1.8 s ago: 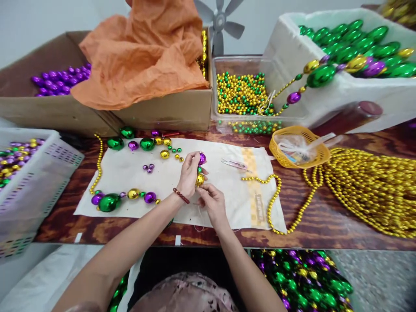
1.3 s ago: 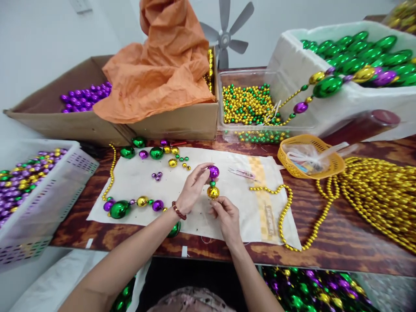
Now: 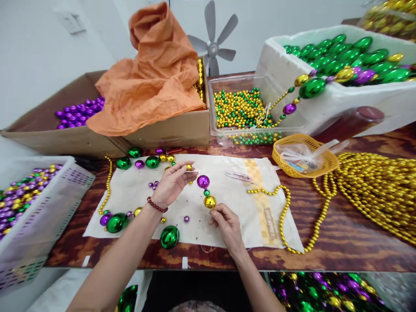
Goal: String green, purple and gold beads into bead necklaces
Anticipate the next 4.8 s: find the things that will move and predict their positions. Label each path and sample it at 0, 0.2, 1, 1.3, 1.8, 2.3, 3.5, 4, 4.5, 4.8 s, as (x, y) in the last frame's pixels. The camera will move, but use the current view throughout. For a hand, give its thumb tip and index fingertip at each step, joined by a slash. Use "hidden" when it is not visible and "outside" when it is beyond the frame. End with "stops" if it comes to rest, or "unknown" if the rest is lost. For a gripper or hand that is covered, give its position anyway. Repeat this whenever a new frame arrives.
long beading needle with thread: (202, 183) (199, 183) (202, 191) (234, 179) (255, 189) (257, 189) hidden hidden hidden outside
partly strung bead necklace: (136, 212) (136, 212) (136, 212) (136, 212) (136, 212) (136, 212) (143, 224) stops
medium gold bead: (210, 202) (209, 206) (206, 202) (208, 210) (204, 225) stops
small green bead: (207, 192) (205, 196) (203, 192) (212, 200) (212, 203) (212, 207) hidden hidden hidden hidden
medium purple bead: (203, 181) (200, 184) (199, 181) (219, 191) (223, 202) (222, 202) hidden hidden hidden hidden
small gold bead: (189, 167) (188, 168) (196, 172) (224, 186) (234, 199) (234, 197) (232, 218) hidden hidden hidden
left hand: (190, 167)/(193, 164) (188, 167)/(191, 164) (198, 169)/(201, 169) (229, 177)/(229, 177) (239, 196)/(239, 201) (239, 194)/(235, 199) (233, 218)/(230, 218) (236, 219)/(234, 217) (233, 218)/(233, 219) (231, 219)/(232, 219)
right hand: (212, 210)/(212, 216) (212, 214)/(212, 220) (207, 211)/(209, 218) (233, 192)/(231, 195) (276, 177)/(278, 183) (260, 182)/(259, 185) unknown

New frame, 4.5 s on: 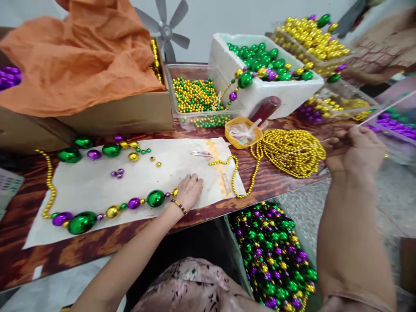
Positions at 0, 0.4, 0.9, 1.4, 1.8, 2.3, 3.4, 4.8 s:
long beading needle with thread: (380, 114) (367, 98) (291, 125) (244, 141) (218, 151) (201, 165) (187, 171) (187, 168)
large green bead: (112, 150) (112, 150) (112, 150) (112, 150) (112, 151) (148, 148) (170, 147) (176, 150)
left hand: (200, 186)/(200, 188) (198, 187)/(199, 189) (198, 189)/(200, 190) (174, 170)/(174, 168) (117, 153)/(105, 142) (142, 147)/(145, 141) (160, 139)/(169, 142) (172, 147)/(172, 142)
right hand: (344, 131)/(350, 128) (329, 123)/(330, 120) (328, 114)/(334, 112) unknown

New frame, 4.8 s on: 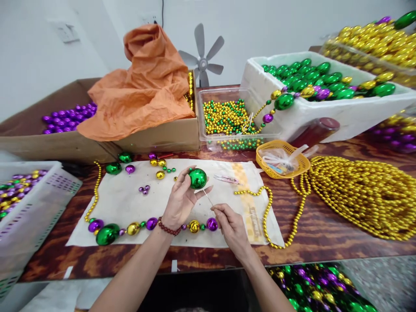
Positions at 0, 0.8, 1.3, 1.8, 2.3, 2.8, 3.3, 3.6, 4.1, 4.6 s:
long beading needle with thread: (207, 197) (216, 186) (215, 186) (214, 191) (210, 193) (208, 193) (211, 194) (208, 192) (217, 180) (220, 169)
large green bead: (198, 179) (216, 189) (218, 193) (215, 193) (218, 197) (217, 198) (217, 197) (219, 205) (209, 209) (231, 207)
small purple bead: hidden hidden hidden (150, 180) (192, 177) (192, 177) (206, 190) (217, 199) (226, 195) (234, 188)
left hand: (193, 175)/(194, 169) (195, 177)/(197, 174) (169, 182)/(173, 176) (155, 181)/(156, 181) (192, 175)/(195, 174) (193, 175)/(194, 173) (207, 184)/(206, 186) (208, 182)/(208, 184) (213, 184)/(215, 174) (236, 195)/(239, 184)
right hand: (216, 210)/(210, 212) (223, 199)/(223, 203) (225, 202)/(226, 208) (223, 202)/(224, 207) (226, 207)/(225, 214) (227, 209)/(226, 215) (225, 203)/(225, 206) (227, 195)/(223, 195) (226, 181)/(226, 188) (225, 170)/(225, 175)

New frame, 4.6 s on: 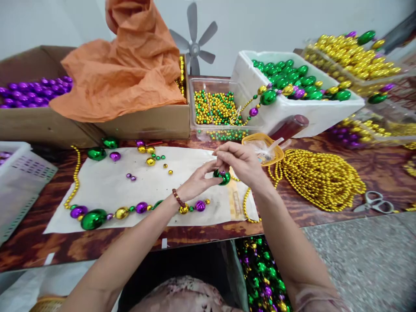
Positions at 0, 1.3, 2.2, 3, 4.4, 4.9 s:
long beading needle with thread: (211, 152) hidden (151, 98) (163, 105) (171, 180) (171, 181)
large green bead: (222, 176) (210, 200) stops
left hand: (224, 177)/(227, 167) (209, 182)/(212, 184) (116, 158)/(116, 152) (131, 161)/(133, 155) (148, 155)/(152, 153) (146, 155)/(150, 153)
right hand: (216, 152)/(216, 157) outside/(249, 4) (154, 132)/(153, 133) (171, 140)/(168, 139) (181, 193)/(176, 195) (182, 194)/(176, 195)

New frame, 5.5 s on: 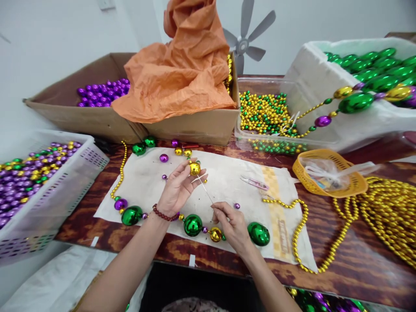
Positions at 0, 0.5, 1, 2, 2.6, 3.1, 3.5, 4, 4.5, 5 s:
long beading needle with thread: (205, 190) (220, 165) (220, 172) (217, 180) (208, 181) (213, 176) (215, 174) (212, 180) (206, 184) (205, 183)
medium gold bead: (194, 169) (224, 183) (223, 187) (220, 190) (216, 194) (220, 192) (221, 192) (219, 193) (215, 199) (215, 198)
small green bead: hidden hidden hidden (200, 158) (197, 162) (216, 181) (217, 180) (214, 182) (207, 188) (208, 187)
medium purple bead: (164, 158) (164, 158) (164, 158) (164, 158) (164, 158) (164, 158) (173, 158) (189, 158) (193, 160) (195, 162)
left hand: (192, 166)/(195, 161) (193, 171)/(196, 168) (200, 173)/(203, 174) (202, 160)/(203, 158) (198, 161)/(200, 158) (201, 166)/(201, 162) unknown
right hand: (216, 210)/(211, 211) (225, 193)/(221, 193) (223, 197)/(221, 199) (224, 199)/(220, 201) (223, 205)/(217, 206) (223, 201)/(220, 204) (226, 201)/(222, 205) (223, 204)/(220, 207) (221, 210)/(216, 213) (221, 209)/(216, 212)

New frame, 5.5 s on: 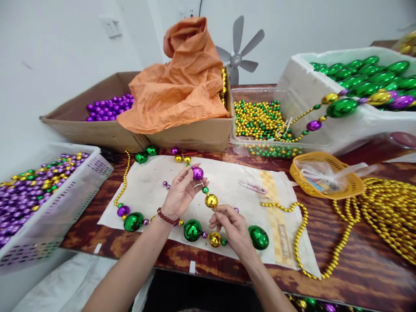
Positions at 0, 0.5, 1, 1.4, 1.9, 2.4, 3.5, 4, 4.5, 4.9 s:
long beading needle with thread: (205, 188) (219, 187) (221, 181) (217, 185) (211, 191) (211, 190) (211, 190) (214, 190) (218, 187) (212, 162)
medium gold bead: (211, 201) (223, 198) (227, 197) (224, 197) (220, 201) (221, 201) (218, 200) (225, 200) (231, 214) (229, 214)
small green bead: (205, 190) (218, 188) (223, 187) (219, 188) (212, 193) (213, 192) (212, 190) (219, 194) (220, 207) (221, 219)
medium purple bead: (198, 173) (213, 179) (219, 178) (213, 179) (205, 185) (206, 184) (206, 182) (212, 187) (221, 216) (214, 213)
small gold bead: hidden hidden (196, 176) (196, 174) (194, 169) (194, 168) (200, 173) (206, 180) (226, 209) (219, 205)
left hand: (196, 170)/(200, 166) (213, 177)/(215, 171) (196, 178)/(200, 176) (199, 171)/(200, 170) (194, 166)/(197, 165) (195, 166)/(197, 164) (202, 173)/(200, 168) (205, 176)/(204, 176) (218, 174)/(218, 177) (198, 169)/(200, 166)
right hand: (217, 211)/(213, 213) (225, 204)/(226, 207) (228, 203)/(228, 206) (226, 204)/(227, 210) (225, 208)/(225, 213) (226, 207)/(225, 213) (223, 206)/(223, 211) (229, 210)/(229, 206) (223, 201)/(220, 200) (226, 190)/(227, 194)

